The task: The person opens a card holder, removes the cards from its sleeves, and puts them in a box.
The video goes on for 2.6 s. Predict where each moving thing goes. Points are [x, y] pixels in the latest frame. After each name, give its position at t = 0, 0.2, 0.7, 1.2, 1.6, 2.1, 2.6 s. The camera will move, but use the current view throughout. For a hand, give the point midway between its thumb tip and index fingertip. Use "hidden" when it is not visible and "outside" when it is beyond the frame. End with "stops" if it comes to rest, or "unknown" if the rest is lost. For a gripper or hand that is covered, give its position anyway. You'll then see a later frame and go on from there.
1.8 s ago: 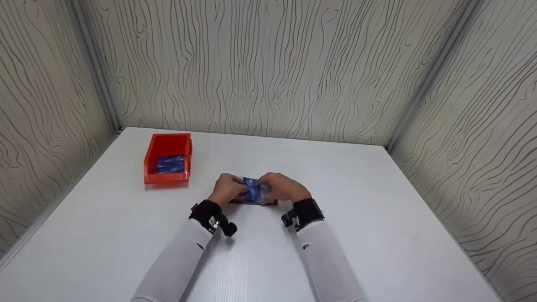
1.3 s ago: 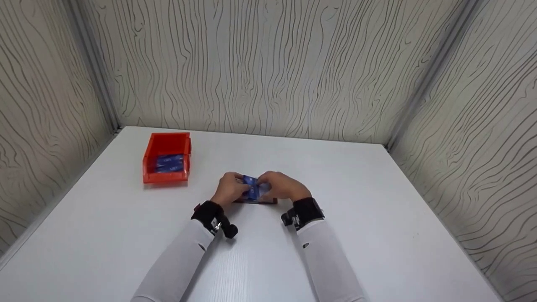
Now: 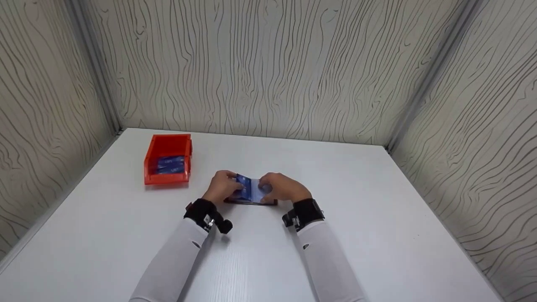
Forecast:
blue card: [243, 187] [240, 186] [237, 184] [227, 179] [208, 170] [171, 146] [175, 157]
left hand: [246, 189] [245, 188] [242, 184] [233, 178] [217, 172] [178, 151] [178, 159]

